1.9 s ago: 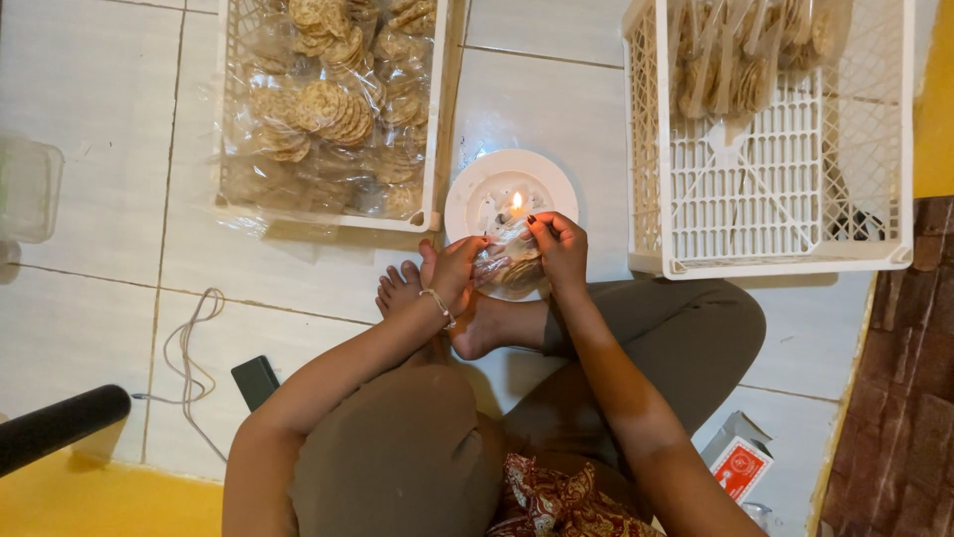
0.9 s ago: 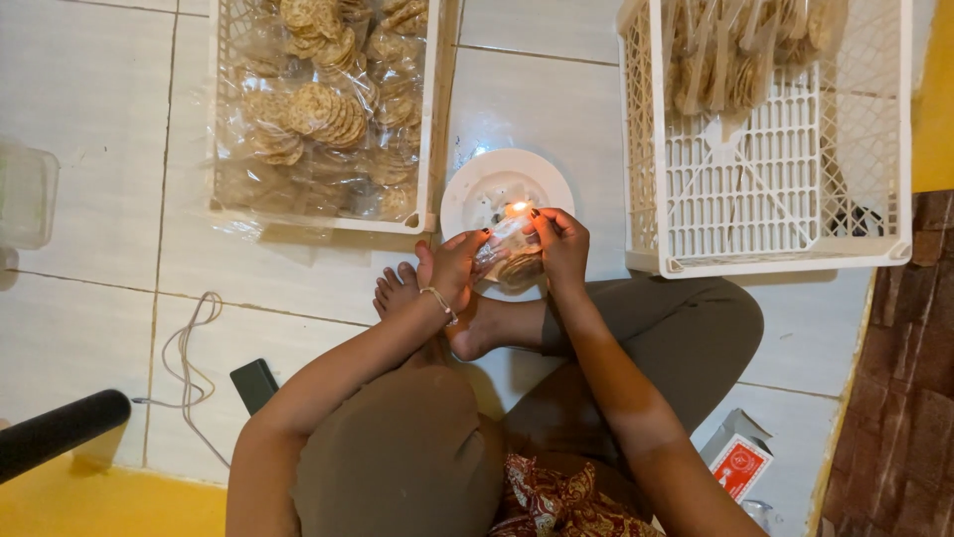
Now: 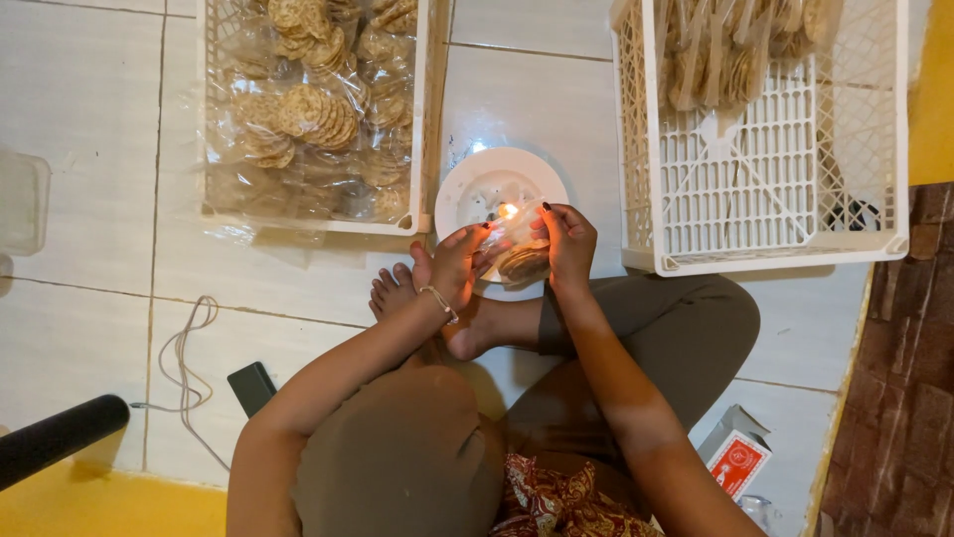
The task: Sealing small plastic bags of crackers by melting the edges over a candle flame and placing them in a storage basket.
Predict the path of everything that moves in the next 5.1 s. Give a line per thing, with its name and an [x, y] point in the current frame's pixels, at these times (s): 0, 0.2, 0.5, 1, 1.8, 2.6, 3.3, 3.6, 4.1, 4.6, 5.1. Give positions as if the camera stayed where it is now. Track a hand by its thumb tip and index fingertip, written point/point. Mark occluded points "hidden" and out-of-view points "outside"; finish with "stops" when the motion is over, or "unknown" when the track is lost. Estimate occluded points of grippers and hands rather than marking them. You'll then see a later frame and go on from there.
small clear plastic bag of crackers: [520, 251] [523, 250] [529, 246] [533, 241] [542, 236] [570, 250] [654, 355] [637, 362] [628, 356] [585, 359] [585, 357]
left hand: [485, 227]/[487, 226] [489, 233]/[489, 223] [488, 232]/[486, 224] [490, 225]/[491, 218] [499, 223]/[491, 213] [491, 220]/[493, 236] [583, 345]/[584, 275] [570, 341]/[575, 288] [582, 381]/[569, 253] [561, 379]/[585, 265] [547, 324]/[577, 262]
right hand: [546, 209]/[541, 211] [552, 207]/[547, 209] [562, 205]/[555, 205] [571, 204]/[562, 202] [581, 205]/[572, 202] [614, 223]/[608, 219] [752, 319]/[725, 340] [745, 336]/[714, 354] [724, 336]/[702, 348] [666, 326]/[655, 321] [672, 316]/[651, 316]

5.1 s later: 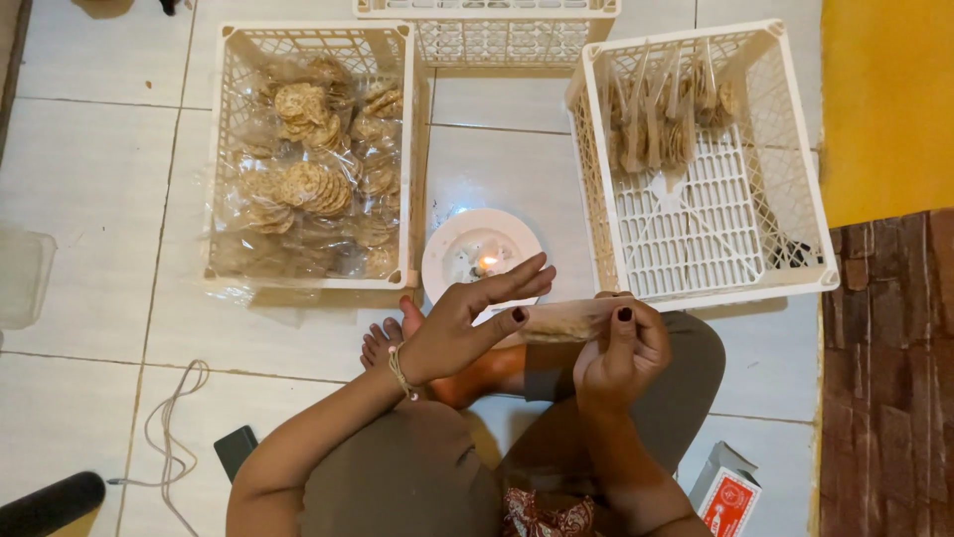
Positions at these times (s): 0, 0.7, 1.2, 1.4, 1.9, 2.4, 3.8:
small clear plastic bag of crackers: [555, 322] [560, 317] [511, 350] [549, 301] [730, 125] [724, 100] [650, 120]
left hand: [526, 313]/[546, 264] [510, 310]/[531, 278] [478, 321]/[501, 320] [453, 281]/[455, 216] [408, 311]/[410, 280] [375, 290]/[369, 266] [211, 221]/[205, 218]
right hand: [627, 310]/[611, 312] [616, 293]/[600, 295] [516, 370]/[498, 334] [562, 319]/[555, 282] [716, 144]/[734, 137] [674, 143]/[720, 97] [511, 327]/[521, 302]

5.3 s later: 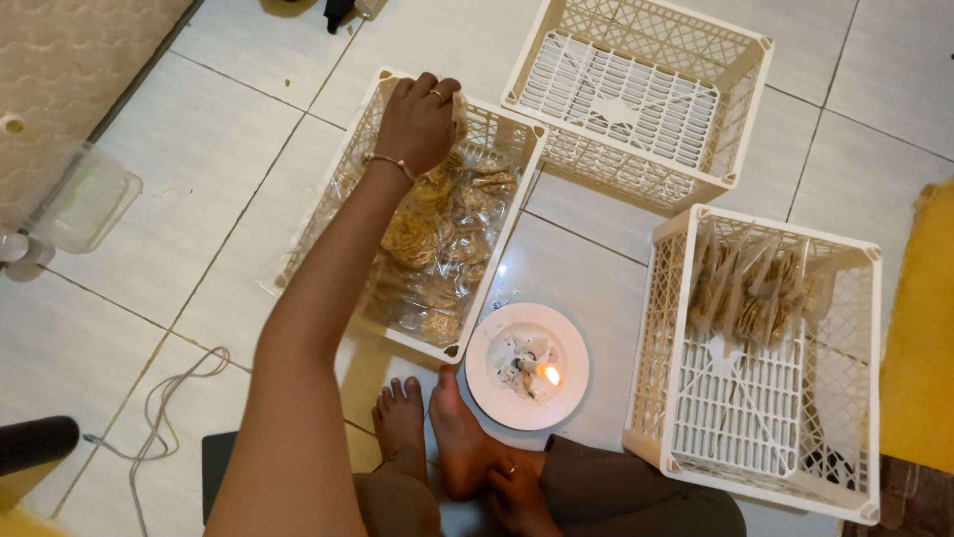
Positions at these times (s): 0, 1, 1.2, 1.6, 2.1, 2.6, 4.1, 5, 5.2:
small clear plastic bag of crackers: [449, 119] [510, 439] [508, 452] [505, 481] [516, 496] [503, 482] [551, 448] [575, 481] [593, 487]
left hand: [453, 115]/[444, 113] [523, 445]/[562, 415] [534, 482]/[562, 459] [542, 536]/[533, 520] outside/[521, 506] [553, 491]/[534, 464] [560, 474]/[603, 462] [554, 480]/[568, 477] outside/[607, 495]
right hand: [487, 497]/[480, 487] [509, 490]/[520, 416] [512, 508]/[518, 434] [513, 533]/[508, 452] [535, 536]/[531, 456] outside/[524, 462] [653, 495]/[641, 476] outside/[680, 529] outside/[675, 525]

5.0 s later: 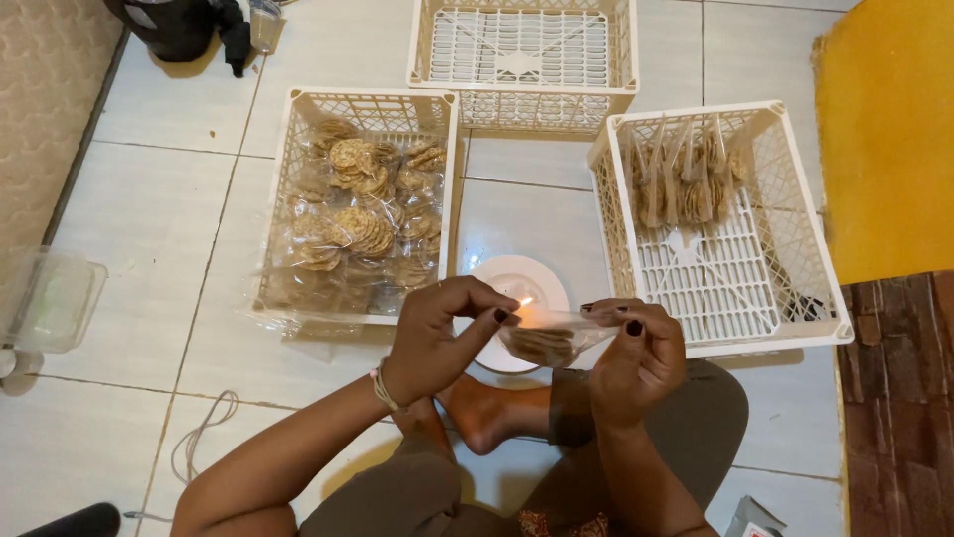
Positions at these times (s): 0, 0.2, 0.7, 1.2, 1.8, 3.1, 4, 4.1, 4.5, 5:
small clear plastic bag of crackers: [547, 340] [571, 346] [576, 364] [539, 360] [528, 347] [522, 340] [528, 338] [528, 337] [534, 336] [538, 330]
left hand: [501, 314]/[512, 308] [535, 373]/[544, 308] [547, 376]/[582, 358] [518, 343]/[525, 343] [500, 323]/[506, 324] [496, 330]/[499, 335] [497, 316]/[501, 323] [498, 316]/[502, 321] [503, 313]/[507, 320] [510, 306]/[514, 313]
right hand: [639, 315]/[616, 317] [642, 322]/[620, 324] [624, 332]/[608, 332] [573, 324]/[567, 321] [558, 311]/[554, 309] [547, 299]/[543, 304] [557, 298]/[552, 300] [559, 298]/[554, 301] [565, 298]/[561, 299] [572, 295]/[567, 297]

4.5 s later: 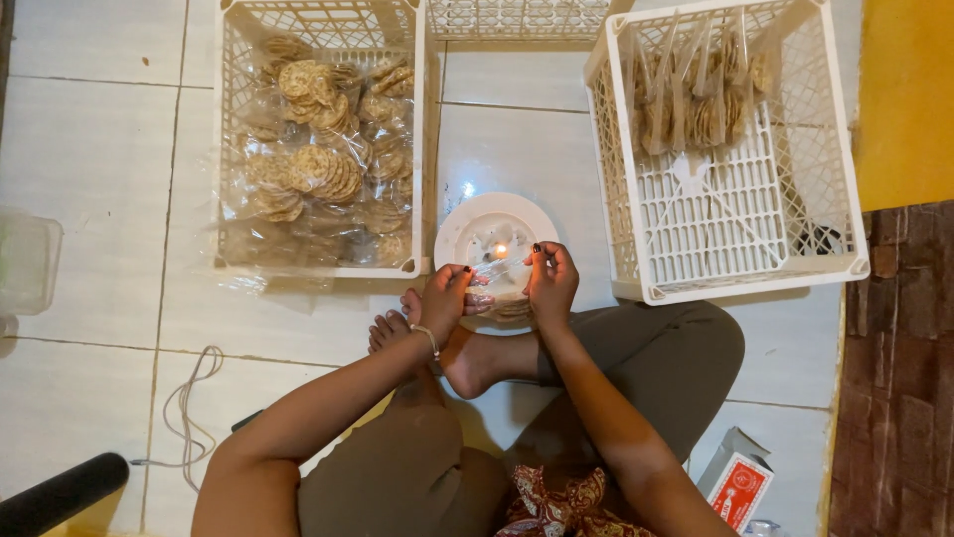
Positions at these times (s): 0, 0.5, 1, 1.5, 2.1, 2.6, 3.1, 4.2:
small clear plastic bag of crackers: [504, 294] [508, 288] [517, 286] [524, 286] [526, 284] [526, 283] [517, 282] [499, 304]
left hand: [469, 268]/[475, 274] [475, 261]/[481, 266] [482, 256]/[485, 261] [491, 260]/[490, 265] [495, 255]/[493, 260] [497, 255]/[496, 258] [482, 256]/[481, 259] [475, 297]/[476, 282]
right hand: [539, 250]/[534, 251] [547, 247]/[542, 248] [556, 244]/[550, 246] [567, 246]/[560, 248] [573, 245]/[563, 249] [574, 245]/[564, 249] [559, 242]/[553, 243] [521, 296]/[528, 280]

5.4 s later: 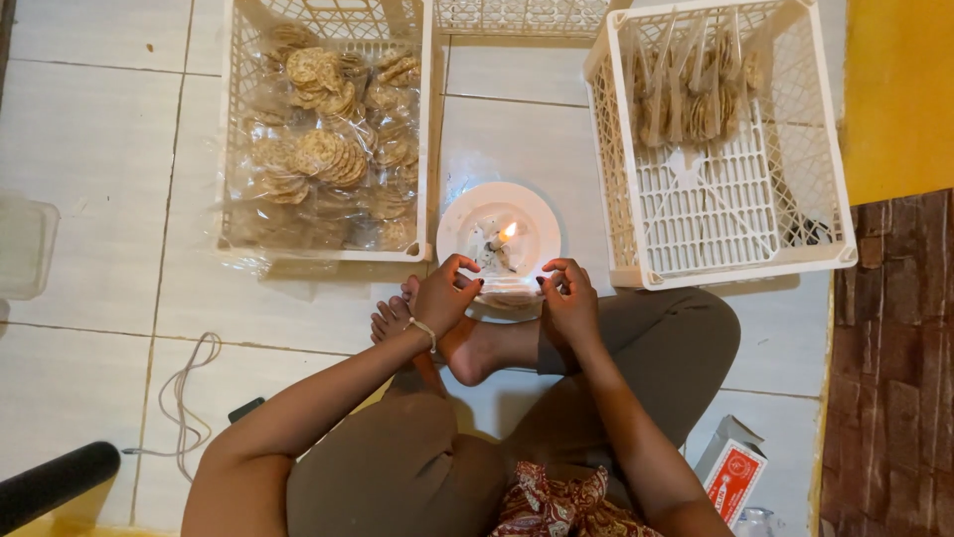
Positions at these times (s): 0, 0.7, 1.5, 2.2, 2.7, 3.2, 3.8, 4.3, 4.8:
small clear plastic bag of crackers: [508, 291] [518, 294] [510, 302] [473, 328] [464, 348] [479, 352] [464, 354] [468, 354] [460, 342]
left hand: [477, 285]/[476, 279] [512, 293]/[506, 294] [507, 296]/[497, 296] [463, 322]/[463, 315] [442, 341]/[448, 334] [459, 344]/[461, 340] [452, 343]/[451, 338] [451, 336]/[448, 337] [436, 327]/[437, 327]
right hand: [540, 281]/[544, 274] [532, 288]/[536, 276] [514, 301]/[512, 293] [479, 313]/[475, 315] [473, 335]/[471, 329] [497, 337]/[493, 331] [476, 341]/[472, 335] [488, 347]/[484, 342] [479, 346]/[477, 341]

